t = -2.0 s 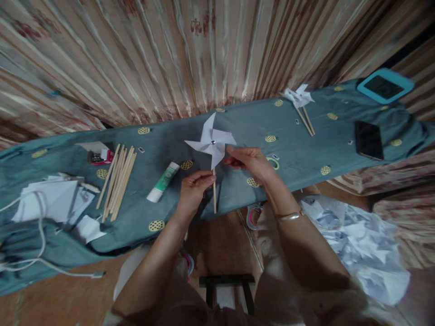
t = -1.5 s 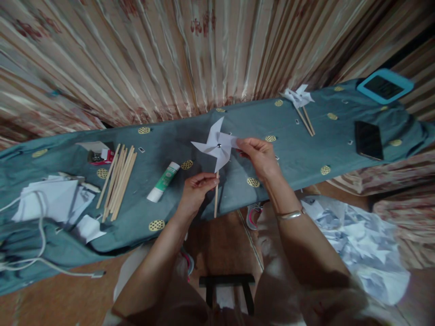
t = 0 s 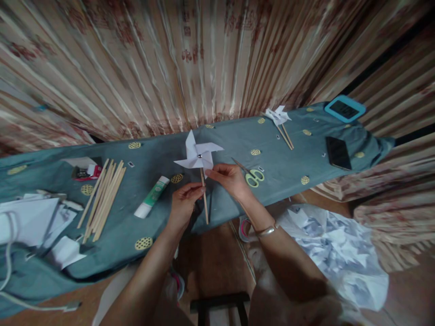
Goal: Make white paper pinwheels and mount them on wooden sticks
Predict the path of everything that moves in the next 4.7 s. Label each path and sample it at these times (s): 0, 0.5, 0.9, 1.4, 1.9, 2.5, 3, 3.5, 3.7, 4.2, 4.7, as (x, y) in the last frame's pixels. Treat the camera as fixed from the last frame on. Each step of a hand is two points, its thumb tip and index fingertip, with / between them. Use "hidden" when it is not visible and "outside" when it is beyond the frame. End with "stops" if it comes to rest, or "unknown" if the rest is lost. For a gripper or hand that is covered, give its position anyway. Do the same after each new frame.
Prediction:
white paper pinwheel on a wooden stick: (200, 159) (201, 160) (211, 167) (211, 167) (212, 166) (211, 165) (210, 165) (209, 164) (208, 164) (206, 164) (210, 165)
left hand: (209, 188)/(205, 186) (208, 188)/(205, 187) (214, 196)/(211, 193) stops
right hand: (204, 172)/(213, 181) (222, 155)/(221, 168) (225, 154)/(224, 158) (218, 161)/(221, 161) (217, 163)/(219, 161) (213, 167)/(215, 164) (211, 167)/(213, 166) (217, 160)/(218, 166) (217, 162)/(216, 165) (211, 166)/(212, 167) (225, 153)/(221, 162)

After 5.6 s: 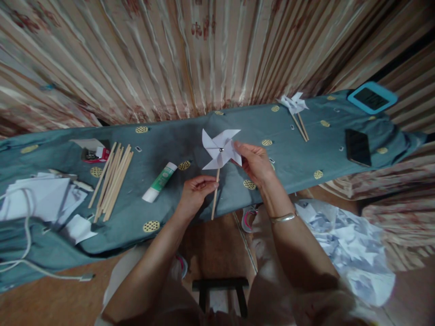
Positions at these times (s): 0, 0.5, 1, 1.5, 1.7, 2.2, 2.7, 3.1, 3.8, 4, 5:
white paper pinwheel on a wooden stick: (221, 153) (220, 152) (216, 150) (212, 149) (210, 149) (214, 150) (222, 154) (221, 153) (220, 152) stops
right hand: (234, 143)/(233, 152) (233, 143)/(234, 155) (228, 146)/(229, 156) (221, 152)/(222, 161) (220, 151)/(220, 163) (245, 137)/(244, 148) (237, 144)/(237, 148) (234, 144)/(235, 155) (228, 150)/(229, 153) (226, 151)/(226, 153) (221, 152)/(222, 158)

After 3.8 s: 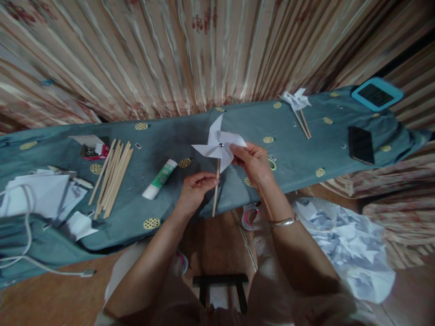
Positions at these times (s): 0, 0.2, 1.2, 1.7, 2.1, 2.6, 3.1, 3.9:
white paper pinwheel on a wooden stick: (221, 149) (221, 149) (219, 145) (196, 128) (199, 124) (290, 88) (294, 97) hidden
left hand: (222, 180)/(219, 178) (221, 180)/(218, 178) (222, 177)/(219, 175) (207, 164)/(205, 161) (210, 161)/(208, 160) (219, 165)/(218, 165) (219, 167)/(218, 168) (217, 169)/(217, 171)
right hand: (229, 146)/(230, 149) (227, 147)/(228, 150) (222, 148)/(223, 154) (201, 180)/(203, 181) (208, 174)/(210, 179) (283, 131)/(282, 137) (297, 124)/(301, 125) unknown

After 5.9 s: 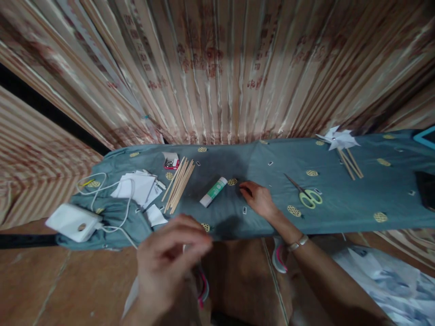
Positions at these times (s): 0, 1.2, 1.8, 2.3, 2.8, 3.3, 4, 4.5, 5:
white paper square: hidden (138, 185) (138, 186) (139, 186) (229, 182) (262, 209) (257, 206) (252, 204) (251, 204)
left hand: (194, 224)/(192, 232) (142, 191)/(142, 193) (146, 191)/(142, 193) (143, 190)/(141, 194) (227, 202)/(229, 202) (255, 224)/(259, 220) (249, 220)/(252, 208) (260, 238)/(265, 219) (260, 240)/(262, 216)
right hand: (242, 190)/(238, 188) (242, 190)/(238, 188) (242, 190)/(238, 188) (242, 190)/(238, 188) (259, 187)/(254, 183) (280, 221)/(268, 207) (263, 204)/(262, 205) (257, 201)/(256, 202) (256, 199)/(256, 200)

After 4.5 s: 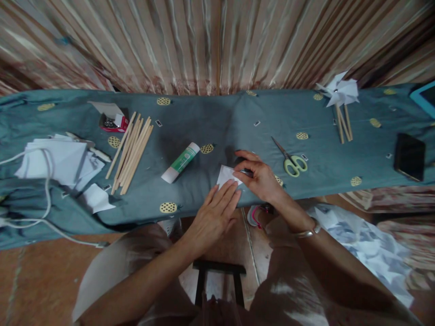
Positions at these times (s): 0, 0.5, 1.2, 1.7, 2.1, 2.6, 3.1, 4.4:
left hand: (234, 215)/(241, 194) (234, 215)/(238, 191) (232, 214)/(237, 191) (227, 211)/(236, 191) (221, 215)/(230, 196) (208, 225)/(218, 208) (211, 209)/(213, 191) (232, 181)/(224, 190)
right hand: (234, 173)/(233, 174) (233, 171)/(232, 172) (233, 171)/(232, 172) (234, 175)/(239, 156) (252, 172)/(256, 156) (256, 170)/(255, 157) (237, 179)/(234, 170) (249, 185)/(240, 177)

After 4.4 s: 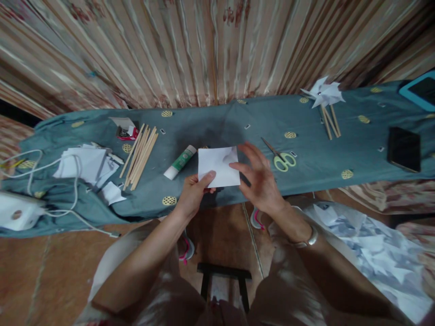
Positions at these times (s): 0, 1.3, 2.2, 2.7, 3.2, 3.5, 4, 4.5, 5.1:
white paper square: (218, 167) (232, 175) (231, 174) (231, 174) (231, 175) (229, 176) (218, 168) (213, 161) (202, 161)
left hand: (219, 172)/(215, 182) (223, 182)/(225, 181) (235, 202)/(237, 180) (235, 203)/(237, 180) (219, 203)/(222, 181) (210, 203)/(212, 185) (195, 162)/(203, 163) (195, 159)/(208, 172) (200, 165)/(196, 170)
right hand: (236, 177)/(228, 170) (244, 182)/(241, 184) (242, 177)/(246, 180) (242, 176)/(246, 181) (242, 177)/(246, 180) (243, 177)/(247, 180) (235, 171)/(238, 173) (224, 172)/(226, 171) (220, 174)/(226, 171)

